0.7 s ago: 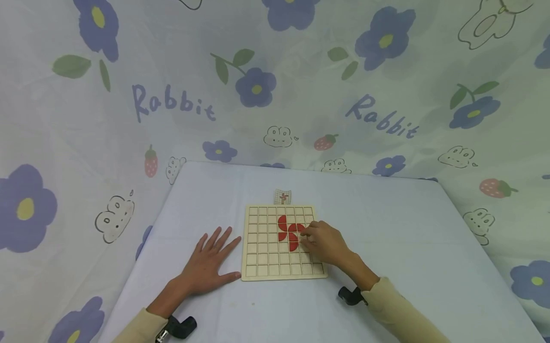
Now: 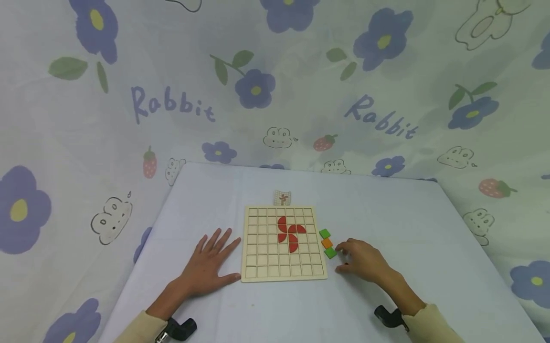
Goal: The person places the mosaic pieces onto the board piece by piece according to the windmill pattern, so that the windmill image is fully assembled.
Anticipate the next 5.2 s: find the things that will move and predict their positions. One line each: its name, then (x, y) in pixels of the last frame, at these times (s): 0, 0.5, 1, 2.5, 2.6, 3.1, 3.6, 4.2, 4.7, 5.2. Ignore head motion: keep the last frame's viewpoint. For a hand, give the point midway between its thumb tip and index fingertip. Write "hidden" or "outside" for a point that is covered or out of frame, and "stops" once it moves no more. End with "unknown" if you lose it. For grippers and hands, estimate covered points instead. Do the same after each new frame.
red quarter-circle mosaic piece: hidden (348, 263) (348, 239) (285, 224) (280, 227) (270, 234) stops
right hand: (333, 266) (341, 266) (337, 247) (276, 226) (273, 228) (262, 235) (262, 243) (262, 242) (270, 240) (303, 238)

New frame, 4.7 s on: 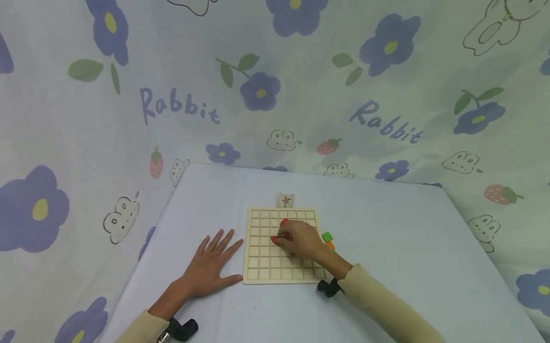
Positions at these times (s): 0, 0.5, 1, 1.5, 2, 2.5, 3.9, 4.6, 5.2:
green square mosaic piece: (327, 236) (326, 236) (326, 236) (326, 237) (318, 238) (288, 246) (284, 250) stops
right hand: (273, 242) (306, 241) (321, 241) (322, 241) (313, 240) (283, 252) (280, 258) (315, 257) (330, 262)

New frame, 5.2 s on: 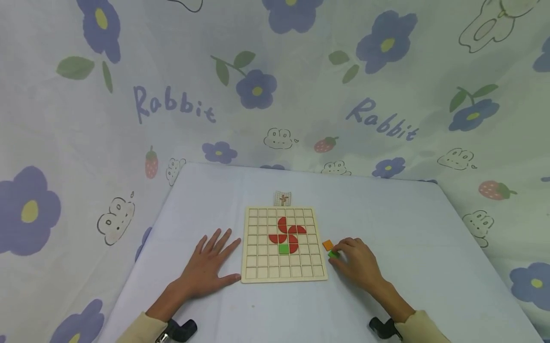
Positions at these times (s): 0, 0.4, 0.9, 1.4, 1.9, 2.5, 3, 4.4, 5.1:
orange square mosaic piece: (327, 245) (326, 245) (328, 246) (300, 255) (280, 259) (280, 260) (281, 259) stops
right hand: (328, 260) (324, 252) (323, 248) (296, 260) (274, 265) (273, 265) (278, 268) (336, 262) (327, 261)

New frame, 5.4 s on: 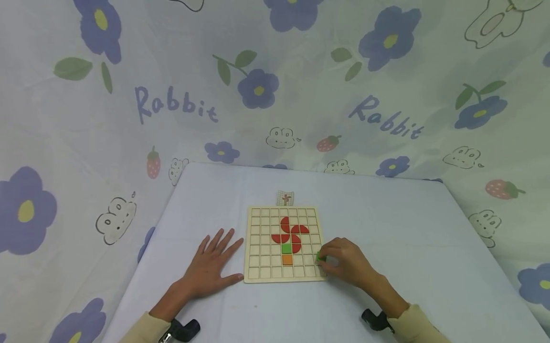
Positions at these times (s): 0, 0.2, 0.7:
green square mosaic piece: (320, 257) (306, 261) (284, 270)
right hand: (315, 265) (301, 270) (280, 278)

